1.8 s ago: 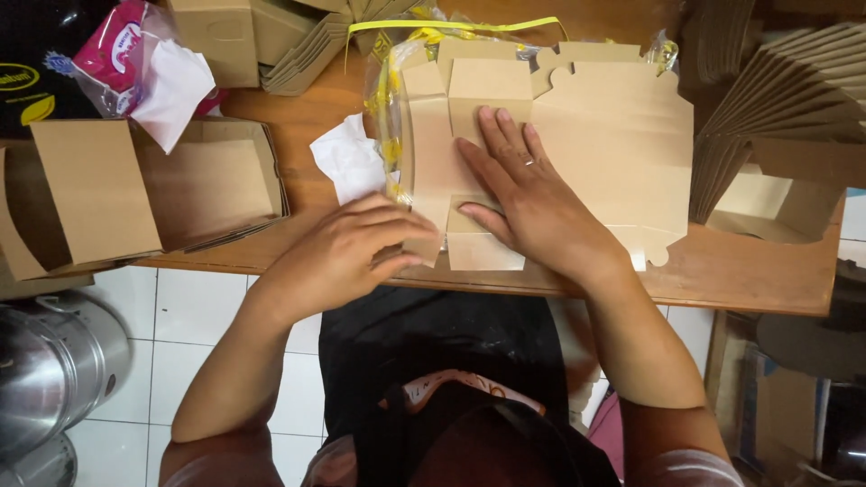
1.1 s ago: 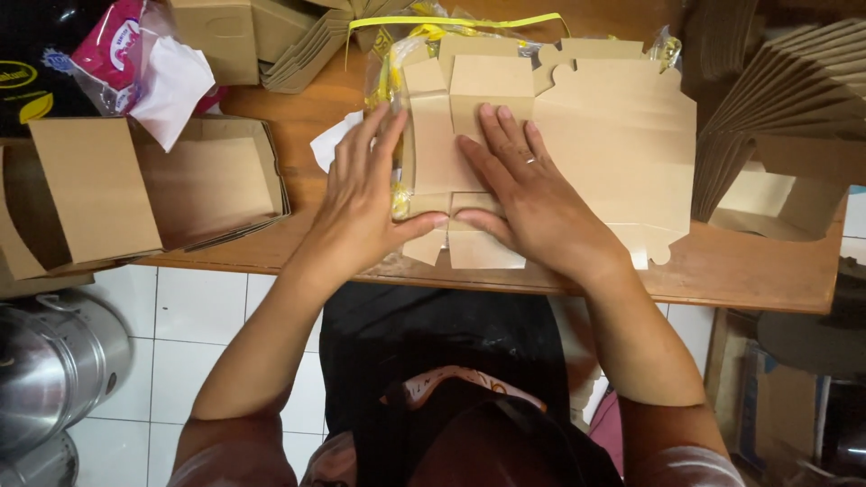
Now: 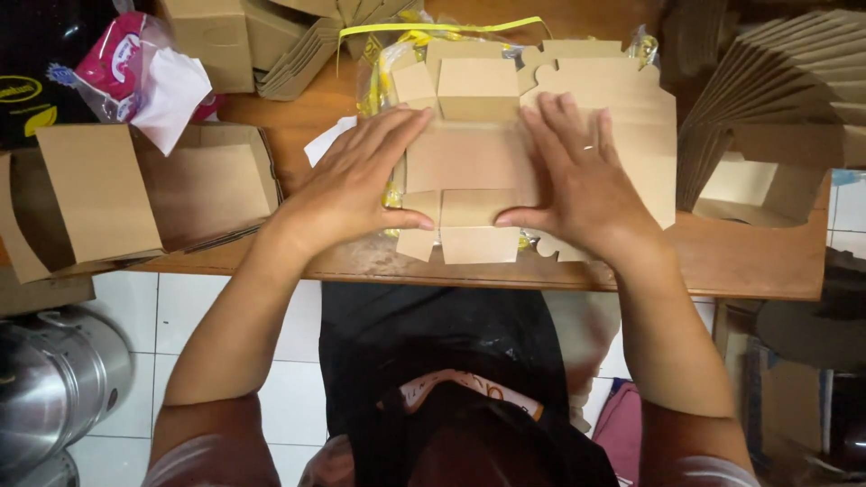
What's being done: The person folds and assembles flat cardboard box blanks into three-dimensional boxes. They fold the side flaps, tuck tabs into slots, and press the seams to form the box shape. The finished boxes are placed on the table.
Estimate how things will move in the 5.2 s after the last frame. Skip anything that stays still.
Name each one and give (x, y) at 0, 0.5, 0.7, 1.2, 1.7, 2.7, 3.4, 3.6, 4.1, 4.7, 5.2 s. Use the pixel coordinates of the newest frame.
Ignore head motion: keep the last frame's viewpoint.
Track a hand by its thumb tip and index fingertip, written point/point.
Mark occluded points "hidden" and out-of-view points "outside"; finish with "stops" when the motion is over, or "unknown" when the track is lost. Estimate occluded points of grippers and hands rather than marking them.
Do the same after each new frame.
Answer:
left hand: (431, 235)/(430, 113) (498, 165)/(535, 105) (521, 171)/(523, 110) (519, 165)/(515, 122) (521, 162)/(516, 121) (520, 169)/(515, 114) (521, 169)/(516, 113) (517, 173)/(517, 113) (519, 169)/(518, 117) (521, 173)/(519, 120) (526, 171)/(517, 121)
right hand: (496, 228)/(525, 108) (500, 217)/(513, 118) (520, 195)/(524, 115) (524, 128)/(541, 57) (568, 92)/(569, 94) (517, 140)/(522, 94) (539, 157)/(565, 108) (518, 258)/(519, 176) (533, 256)/(524, 210) (554, 231)/(537, 220) (515, 223)/(535, 153)

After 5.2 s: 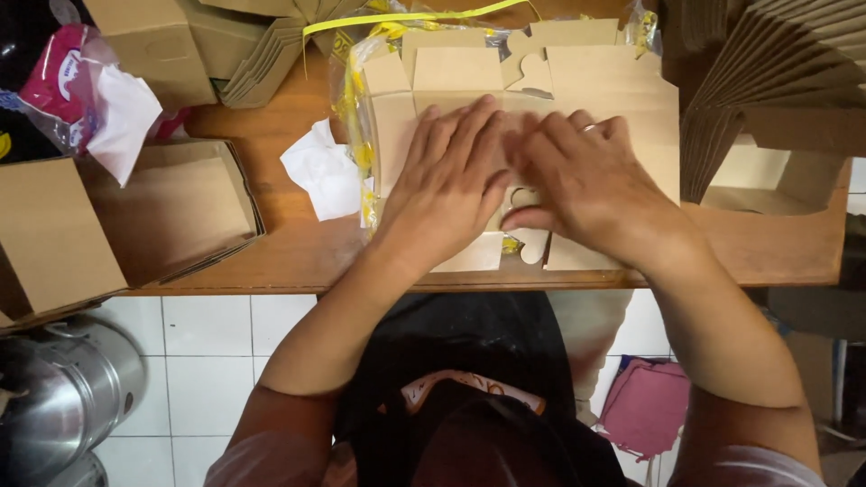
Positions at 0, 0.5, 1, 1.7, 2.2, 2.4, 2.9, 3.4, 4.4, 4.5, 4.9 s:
left hand: (512, 174)/(499, 121) (511, 176)/(499, 119) (509, 175)/(499, 119) (508, 176)/(499, 116) (507, 176)/(497, 119) (506, 174)/(498, 118) (507, 177)/(499, 120) (503, 172)/(495, 115) (535, 151)/(564, 99) (534, 149)/(559, 101) (538, 159)/(551, 106)
right hand: (502, 231)/(521, 154) (546, 224)/(574, 130) (550, 137)/(572, 65) (574, 111)/(581, 74) (579, 118)/(605, 78) (580, 116)/(601, 44) (585, 112)/(614, 48) (591, 82)/(597, 75) (543, 148)/(555, 123) (544, 149)/(554, 118) (607, 135)/(623, 102)

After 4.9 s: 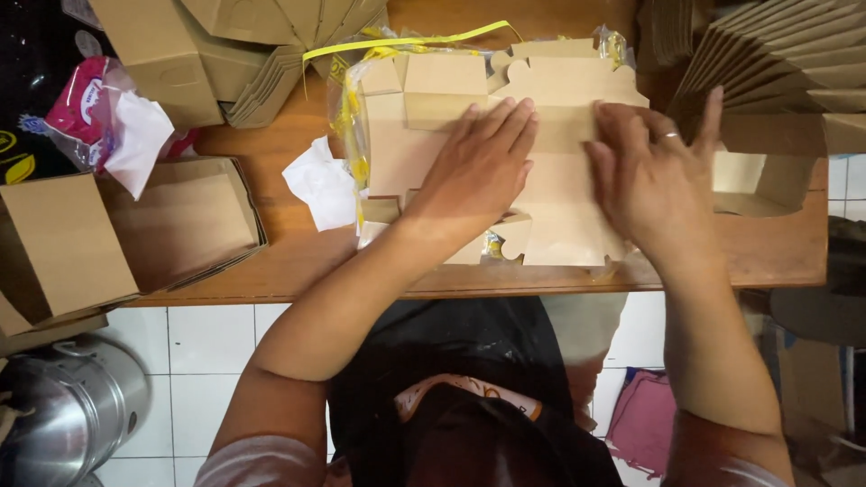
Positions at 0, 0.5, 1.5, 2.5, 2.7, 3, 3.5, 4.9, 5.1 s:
brown cardboard box blank: (502, 162) (507, 156) (507, 151) (507, 153) (507, 152) (512, 146) (503, 147) (498, 159) (495, 159)
left hand: (527, 167)/(537, 118) (553, 247)/(538, 255) (530, 242)/(552, 217) (532, 228)/(538, 204) (531, 225)/(549, 202) (500, 201)/(530, 195) (502, 211)/(512, 208) (585, 259)/(589, 237) (582, 255)/(585, 245)
right hand: (589, 143)/(603, 113) (585, 159)/(596, 114) (593, 243)/(582, 218) (600, 210)/(665, 126) (603, 214)/(659, 141) (601, 261)/(614, 220) (588, 293)/(599, 231) (596, 240)/(601, 206) (595, 236)/(633, 205)

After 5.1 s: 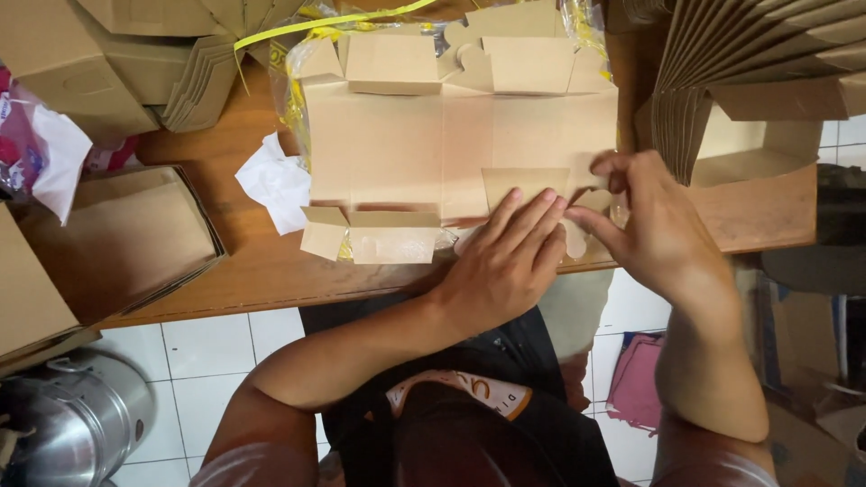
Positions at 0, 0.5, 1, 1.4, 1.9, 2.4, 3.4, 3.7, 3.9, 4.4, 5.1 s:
brown cardboard box blank: (460, 146) (461, 150) (452, 153) (443, 161) (444, 159) (451, 154) (445, 164) (524, 146) (515, 129) (493, 122) (487, 126)
left hand: (557, 243)/(560, 231) (557, 246)/(554, 240) (564, 266)/(548, 239) (542, 268)/(518, 266) (539, 258)/(525, 251) (543, 256)/(532, 239) (531, 286)/(577, 269) (514, 263)/(509, 279) (425, 212)/(442, 224) (443, 261)/(450, 271) (470, 239)/(460, 241)
right hand: (573, 219)/(610, 183) (584, 223)/(624, 167) (637, 195)/(644, 178) (587, 117)/(591, 86) (570, 123)/(560, 118) (554, 166)/(572, 148) (583, 137)/(581, 140) (684, 164)/(717, 143) (607, 200)/(601, 176) (555, 276)/(561, 217) (545, 247)/(538, 229)

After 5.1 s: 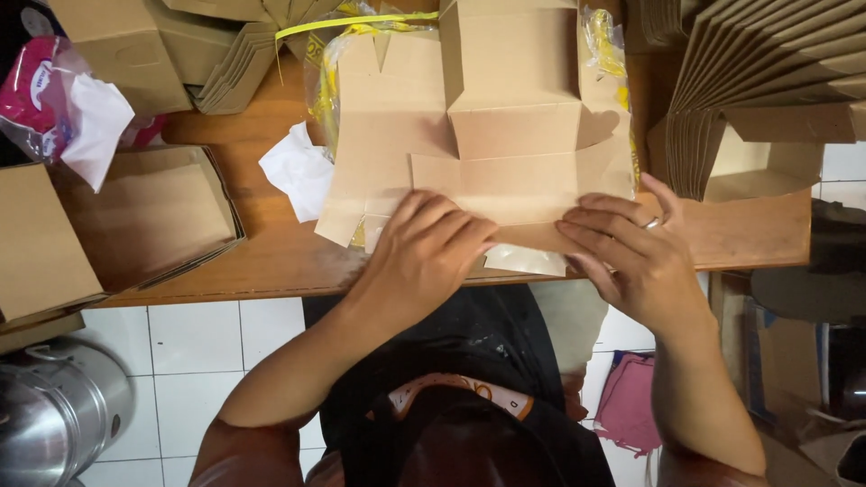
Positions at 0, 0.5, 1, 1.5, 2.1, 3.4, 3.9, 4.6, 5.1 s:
brown cardboard box blank: (517, 129) (519, 125) (520, 128) (521, 132) (528, 169) (537, 146) (541, 153) (524, 143) (526, 146)
left hand: (495, 235)/(486, 236) (508, 246)/(526, 218) (516, 266)/(516, 213) (459, 237)/(445, 185) (378, 219)/(479, 192) (482, 246)/(490, 179) (494, 187)/(433, 126) (533, 249)/(521, 195) (499, 247)/(509, 205)
right hand: (564, 249)/(558, 231) (538, 207)/(539, 188) (533, 242)/(553, 194) (598, 225)/(636, 178) (601, 280)/(592, 296) (595, 218)/(609, 238) (588, 202)/(601, 228) (560, 184)/(588, 131) (551, 233)/(559, 211)

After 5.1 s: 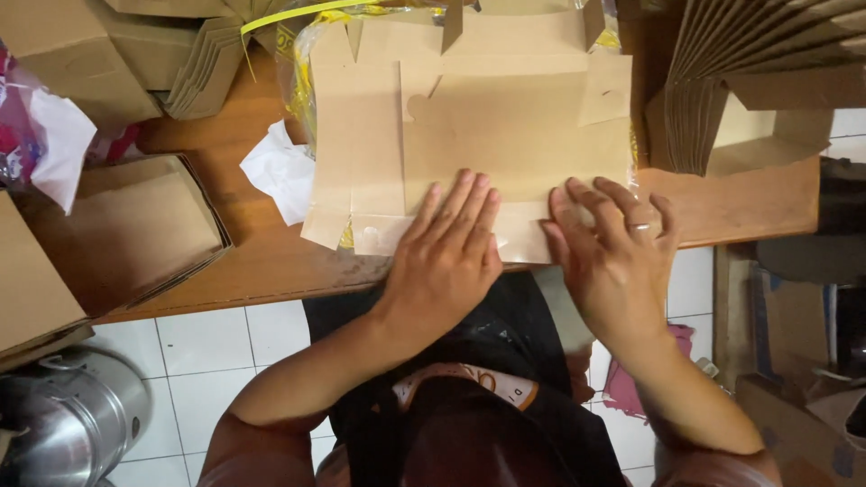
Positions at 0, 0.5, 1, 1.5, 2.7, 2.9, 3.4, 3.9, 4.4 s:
brown cardboard box blank: (514, 130) (521, 133) (514, 182) (510, 179) (507, 87) (508, 85) (512, 79) (528, 100) (542, 115)
left hand: (492, 238)/(499, 194) (412, 204)/(398, 160) (403, 229)/(432, 193) (409, 179)/(437, 171) (489, 203)/(503, 156) (481, 201)/(477, 148) (429, 174)/(380, 110) (408, 184)/(359, 95) (400, 165)/(304, 82)
right hand: (546, 219)/(552, 196) (606, 209)/(657, 153) (614, 224)/(621, 239) (620, 195)/(574, 177) (513, 189)/(532, 141) (525, 191)/(546, 142) (608, 165)/(672, 110) (609, 155)/(632, 159) (603, 199)/(628, 217)

